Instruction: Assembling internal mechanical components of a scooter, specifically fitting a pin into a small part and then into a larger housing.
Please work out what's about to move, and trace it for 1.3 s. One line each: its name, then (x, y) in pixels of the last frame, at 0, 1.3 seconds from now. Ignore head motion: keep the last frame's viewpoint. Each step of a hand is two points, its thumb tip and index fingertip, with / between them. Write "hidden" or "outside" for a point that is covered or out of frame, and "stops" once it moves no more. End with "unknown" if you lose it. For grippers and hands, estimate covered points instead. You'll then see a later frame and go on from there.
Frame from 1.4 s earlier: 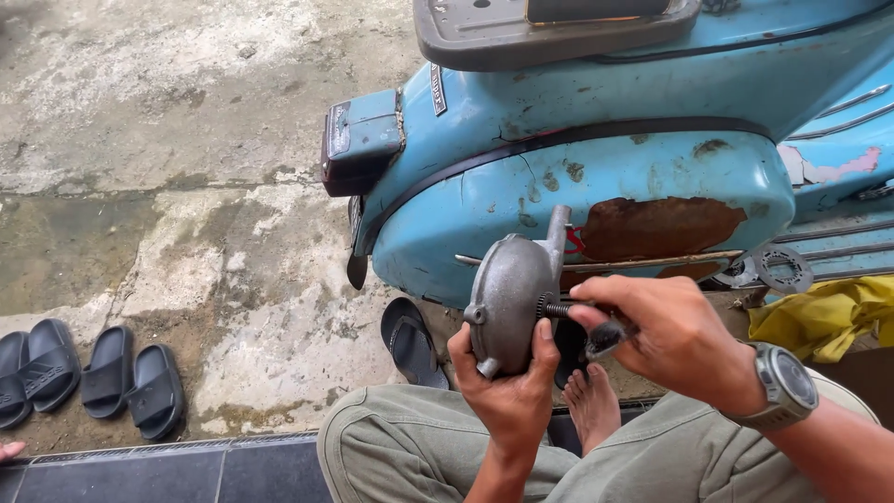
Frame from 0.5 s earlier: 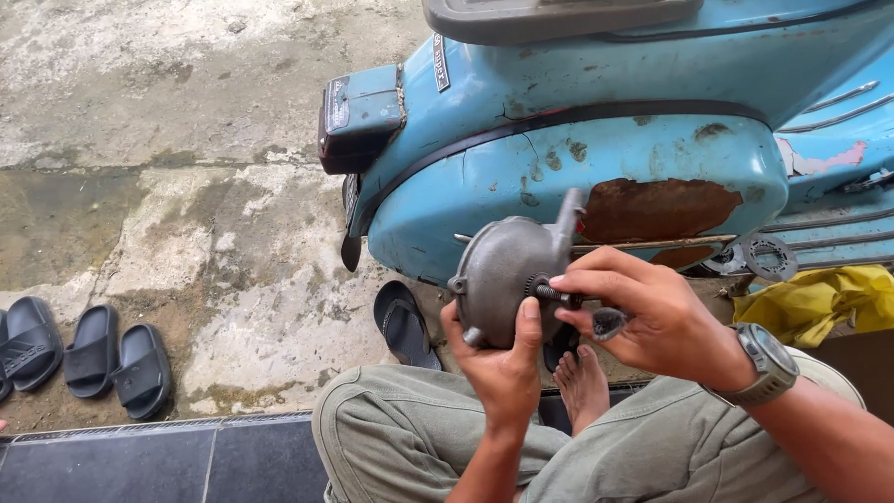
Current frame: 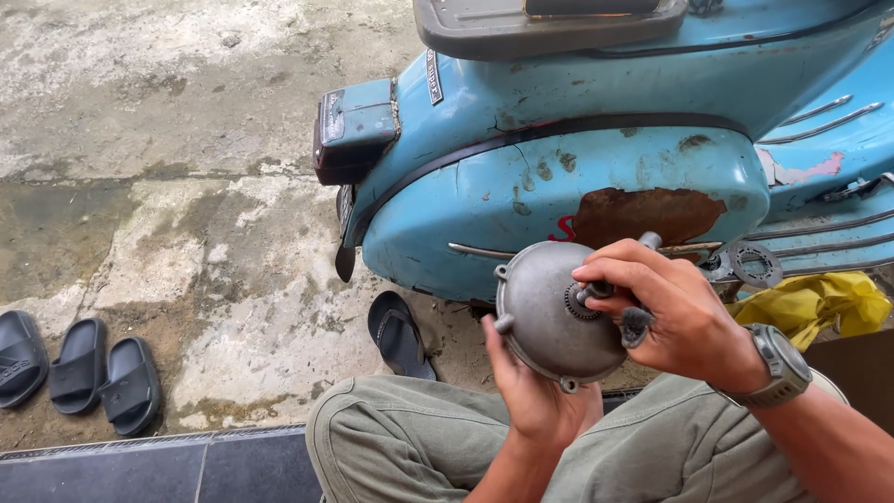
gray domed metal housing with geared shaft: (562, 310) (535, 310)
small dark metal part: (634, 326) (624, 258)
left hand: (491, 320)/(553, 278) (476, 360)/(496, 345)

